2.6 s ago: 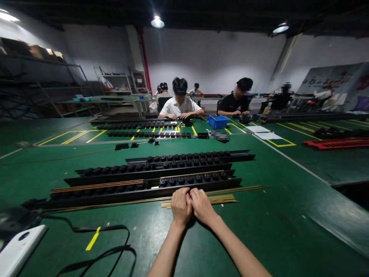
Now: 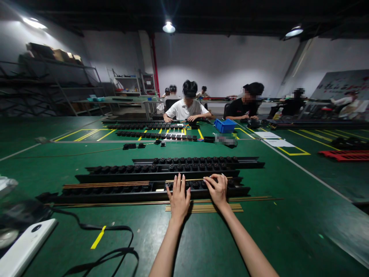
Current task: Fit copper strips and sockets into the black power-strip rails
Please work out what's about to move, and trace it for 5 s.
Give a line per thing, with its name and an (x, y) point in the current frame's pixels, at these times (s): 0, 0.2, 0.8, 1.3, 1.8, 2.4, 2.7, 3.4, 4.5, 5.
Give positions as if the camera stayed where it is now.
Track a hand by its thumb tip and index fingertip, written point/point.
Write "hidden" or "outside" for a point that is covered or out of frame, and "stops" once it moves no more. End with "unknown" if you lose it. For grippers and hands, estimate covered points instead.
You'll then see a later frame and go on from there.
right hand: (207, 180)/(205, 178) (211, 182)/(207, 178) (210, 190)/(208, 179) (201, 190)/(201, 177) (202, 190)/(201, 178) (210, 189)/(209, 178) (215, 188)/(214, 177) (220, 187)/(221, 177) (215, 188)/(216, 178) (209, 189)/(212, 177)

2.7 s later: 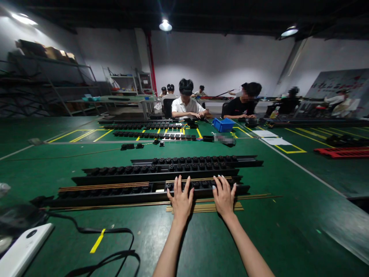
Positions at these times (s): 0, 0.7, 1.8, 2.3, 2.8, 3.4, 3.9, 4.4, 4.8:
right hand: (215, 187)/(215, 177) (221, 186)/(222, 176) (216, 188)/(217, 177) (210, 188)/(212, 176) (204, 190)/(204, 177) stops

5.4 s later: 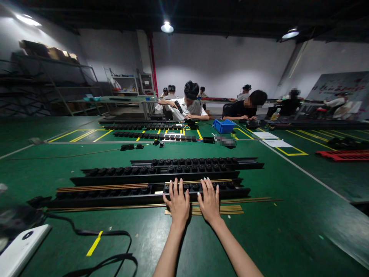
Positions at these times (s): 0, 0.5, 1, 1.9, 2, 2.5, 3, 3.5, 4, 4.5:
left hand: (185, 191)/(182, 179) (181, 189)/(178, 179) (181, 189)/(178, 178) (197, 194)/(196, 180) (198, 193)/(196, 180) (204, 194)/(203, 182) stops
right hand: (201, 194)/(201, 180) (201, 194)/(201, 180) (200, 193)/(201, 180) (202, 194)/(201, 180) (202, 194)/(201, 181) (204, 194)/(202, 180) (207, 192)/(208, 179) (211, 190)/(213, 178) (213, 189)/(215, 178) (218, 188)/(221, 177)

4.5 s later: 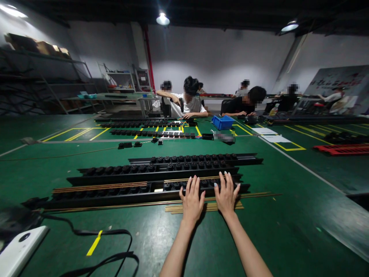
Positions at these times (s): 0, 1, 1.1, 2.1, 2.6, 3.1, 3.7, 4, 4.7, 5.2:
right hand: (218, 184)/(221, 173) (221, 183)/(225, 173) (221, 183)/(225, 172) (219, 175)/(215, 176) (219, 175)/(216, 176) (217, 182)/(214, 174) (221, 183)/(222, 172) (219, 184)/(221, 173) (206, 189)/(206, 175) (199, 191)/(198, 177)

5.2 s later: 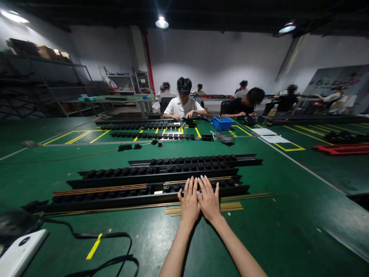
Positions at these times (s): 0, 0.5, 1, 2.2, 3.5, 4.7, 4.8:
left hand: (198, 194)/(197, 179) (192, 191)/(190, 178) (183, 190)/(181, 178) (177, 187)/(171, 177) (197, 192)/(196, 179) (201, 194)/(199, 180) (200, 194)/(199, 180)

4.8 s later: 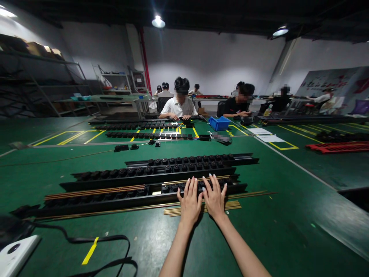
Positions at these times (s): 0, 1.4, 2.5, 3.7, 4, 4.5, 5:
right hand: (206, 189)/(204, 178) (218, 184)/(221, 173) (218, 186)/(219, 174) (205, 190)/(204, 177) (201, 192)/(202, 178) (197, 195)/(197, 180) (197, 194)/(198, 180)

